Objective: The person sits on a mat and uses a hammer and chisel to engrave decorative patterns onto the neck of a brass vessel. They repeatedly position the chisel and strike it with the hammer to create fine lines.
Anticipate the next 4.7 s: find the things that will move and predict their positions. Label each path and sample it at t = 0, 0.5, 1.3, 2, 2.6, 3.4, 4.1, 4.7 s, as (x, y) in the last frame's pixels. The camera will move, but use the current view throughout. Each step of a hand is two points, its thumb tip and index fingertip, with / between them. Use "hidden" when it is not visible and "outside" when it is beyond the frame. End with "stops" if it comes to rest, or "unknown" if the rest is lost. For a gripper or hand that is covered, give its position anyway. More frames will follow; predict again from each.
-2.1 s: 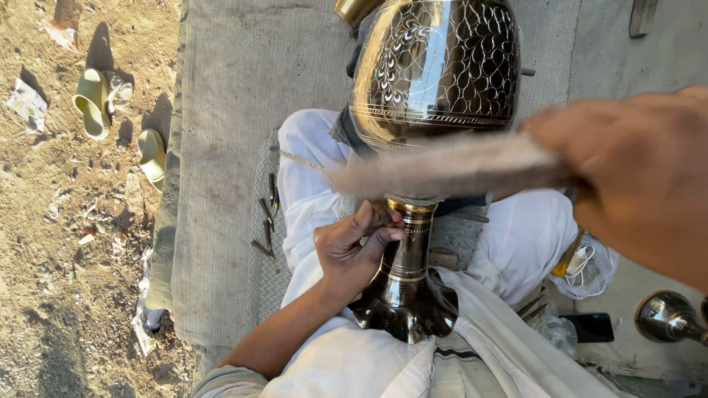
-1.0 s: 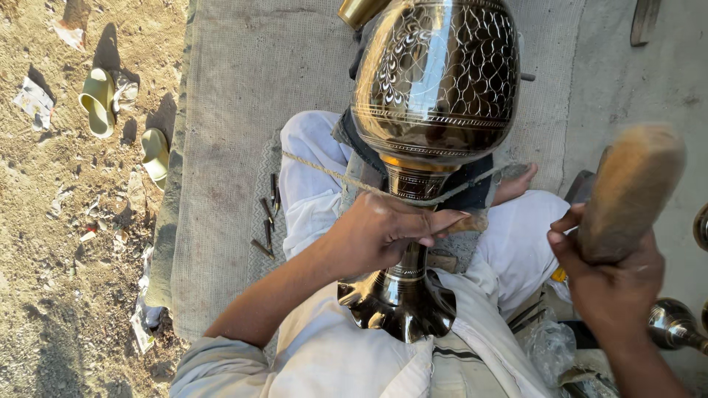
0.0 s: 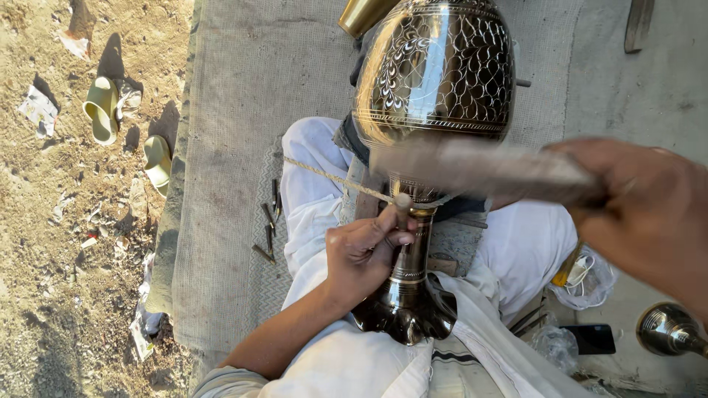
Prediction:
wooden striking stick: (492, 171) (461, 160) (496, 201) (535, 267) (548, 261) (533, 147) (487, 216) (536, 242)
small engraving chisel: (402, 213) (384, 218) (433, 221) (461, 256) (437, 218) (407, 218) (457, 222) (409, 207)
left hand: (403, 232)/(407, 196) (392, 236)/(389, 204) (410, 239)/(434, 209) (393, 261)/(440, 253) (422, 239)/(445, 218) (409, 230)/(411, 203) (408, 249)/(435, 236) (411, 230)/(420, 191)
right hand: (577, 205)/(543, 170) (564, 197)/(534, 170) (566, 226)/(544, 201) (535, 276)/(555, 259) (504, 280)/(519, 270) (536, 214)/(545, 176) (507, 252)/(517, 234) (512, 257)/(524, 255)

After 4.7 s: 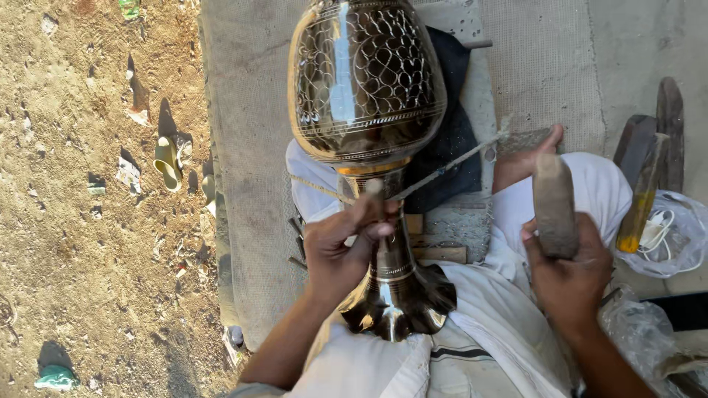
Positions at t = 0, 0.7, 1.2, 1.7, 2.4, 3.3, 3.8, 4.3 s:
wooden striking stick: (554, 208) (440, 173) (441, 182) (454, 182) (603, 225) (479, 172) (467, 141) (448, 183)
small engraving chisel: (375, 201) (373, 218) (375, 231) (379, 226) (450, 232) (392, 214) (378, 222) (374, 231)
left hand: (385, 223)/(379, 184) (386, 222)/(378, 210) (386, 231)/(376, 224) (391, 236)/(378, 212) (388, 256)/(436, 226) (384, 231)/(388, 202) (387, 234)/(372, 211) (389, 242)/(368, 216)
right hand: (529, 230)/(542, 224) (543, 172)/(498, 140) (564, 179)/(497, 141) (557, 181)/(516, 146) (523, 257)/(542, 244) (549, 194)/(523, 156) (544, 177)/(499, 149) (558, 192)/(514, 153)

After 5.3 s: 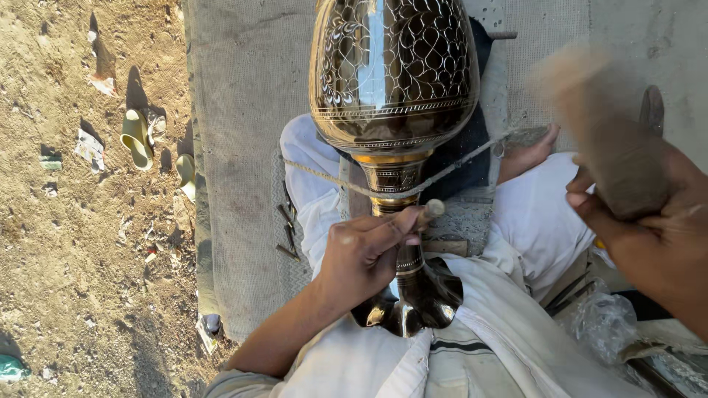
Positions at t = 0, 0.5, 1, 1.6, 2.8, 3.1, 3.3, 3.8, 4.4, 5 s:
wooden striking stick: (603, 138) (522, 242) (570, 302) (522, 195) (549, 72) (605, 68) (457, 200) (472, 202) (386, 294) (401, 292)
small engraving chisel: (426, 216) (448, 242) (468, 265) (418, 218) (392, 229) (387, 226) (379, 223) (361, 216) (340, 205) (328, 208)
left hand: (409, 243)/(419, 209) (396, 258)/(430, 248) (401, 260)/(458, 255) (406, 234)/(419, 205) (387, 239)/(389, 212) (385, 233)/(386, 212) (382, 236)/(395, 236) (378, 239)/(373, 223) (353, 223)/(346, 192) (345, 224)/(333, 192)
right hand: (575, 193)/(583, 166) (547, 263)/(550, 239) (528, 262)/(543, 265) (553, 221)/(557, 198) (529, 161)/(526, 126) (527, 157)/(528, 110) (540, 193)/(490, 153) (559, 247)/(538, 203) (438, 331)/(441, 284) (465, 298)/(442, 263)

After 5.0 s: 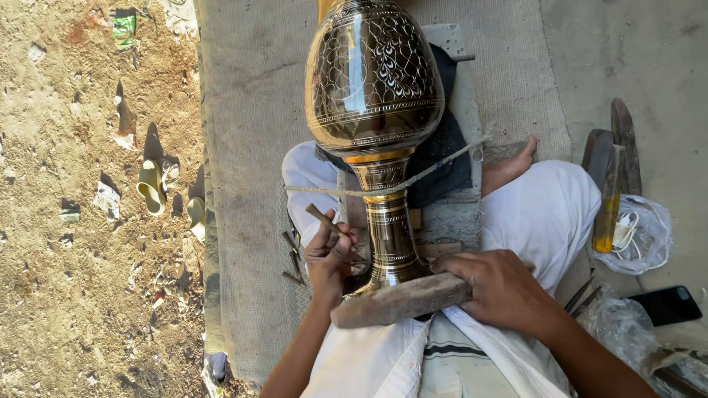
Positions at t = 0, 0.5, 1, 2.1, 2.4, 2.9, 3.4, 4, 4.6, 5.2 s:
wooden striking stick: (404, 300) (494, 206) (461, 130) (488, 81) (441, 156) (470, 136) (469, 109) (385, 135) (487, 135) (625, 217)
small engraving chisel: (330, 224) (345, 198) (384, 197) (388, 197) (380, 202) (384, 200) (378, 200) (362, 199) (395, 198) (448, 223)
left hand: (346, 238)/(334, 210) (366, 226)/(354, 189) (387, 214)/(383, 183) (378, 218)/(384, 182) (389, 216)/(375, 182) (386, 217)/(381, 185) (382, 216)/(376, 182) (383, 220)/(361, 188) (385, 216)/(388, 181) (391, 238)/(415, 234)
right hand: (466, 300)/(441, 268) (476, 261)/(481, 236) (525, 142)/(511, 112) (502, 151)/(494, 121) (523, 152)/(487, 135) (554, 139)/(515, 105) (507, 138)/(485, 116) (485, 133)/(453, 114) (520, 165)/(502, 133) (540, 220)/(559, 209)

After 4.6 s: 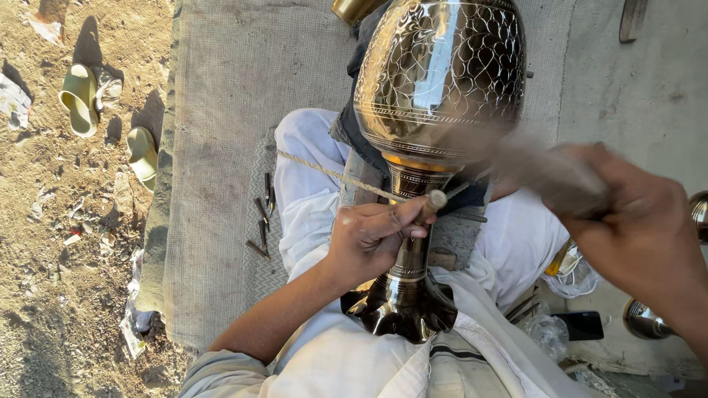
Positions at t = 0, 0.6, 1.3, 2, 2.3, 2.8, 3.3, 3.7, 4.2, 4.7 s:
wooden striking stick: (531, 168) (632, 280) (543, 231) (569, 124) (465, 172) (478, 183) (488, 187) (498, 192) (584, 210) (623, 343)
small engraving chisel: (427, 211) (471, 248) (444, 220) (421, 213) (401, 209) (394, 216) (416, 217) (437, 216) (463, 229) (469, 281)
left hand: (406, 225)/(431, 195) (405, 248)/(434, 251) (420, 233)/(447, 206) (402, 229)/(423, 200) (400, 230)/(407, 197) (399, 227)/(407, 203) (400, 229)/(418, 199) (401, 237)/(433, 204) (402, 253)/(445, 232) (415, 270)/(456, 270)
right hand: (555, 208)/(547, 170) (550, 259)/(571, 255) (533, 247)/(552, 236) (553, 188)/(554, 168) (553, 186)/(517, 155) (585, 203)/(549, 168) (565, 209)/(524, 165) (578, 218)/(553, 186) (558, 236)/(574, 222) (543, 281)/(582, 287)

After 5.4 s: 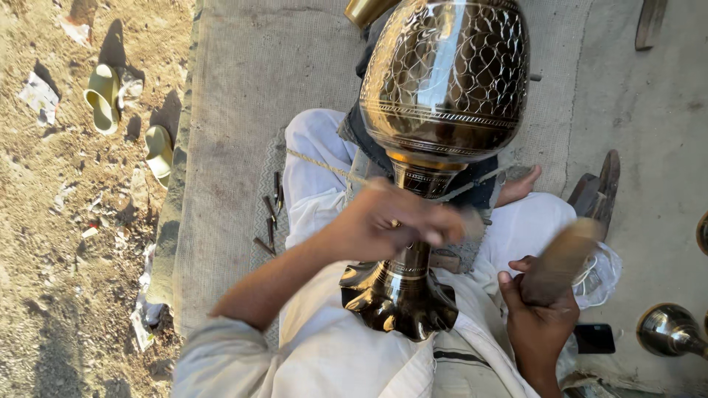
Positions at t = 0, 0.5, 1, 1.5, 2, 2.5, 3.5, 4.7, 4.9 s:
wooden striking stick: (559, 263) (538, 193) (507, 193) (584, 214) (503, 264) (536, 157) (487, 197) (606, 252) (604, 315)
small engraving chisel: (456, 226) (423, 210) (423, 212) (467, 218) (471, 257) (410, 205) (404, 225) (469, 245) (473, 266)
left hand: (429, 237)/(457, 225) (412, 226)/(427, 198) (416, 226)/(431, 197) (412, 240)/(454, 225) (410, 266)/(454, 254) (407, 224)/(415, 190) (413, 237)/(403, 201) (415, 251)/(466, 238) (416, 264)/(467, 254)
right hand: (506, 276)/(520, 267) (537, 227)/(569, 213) (569, 223)/(555, 191) (528, 252)/(546, 236) (499, 275)/(514, 260) (548, 204)/(561, 164) (595, 222)/(559, 172) (522, 270)/(538, 261) (531, 277)/(560, 284)

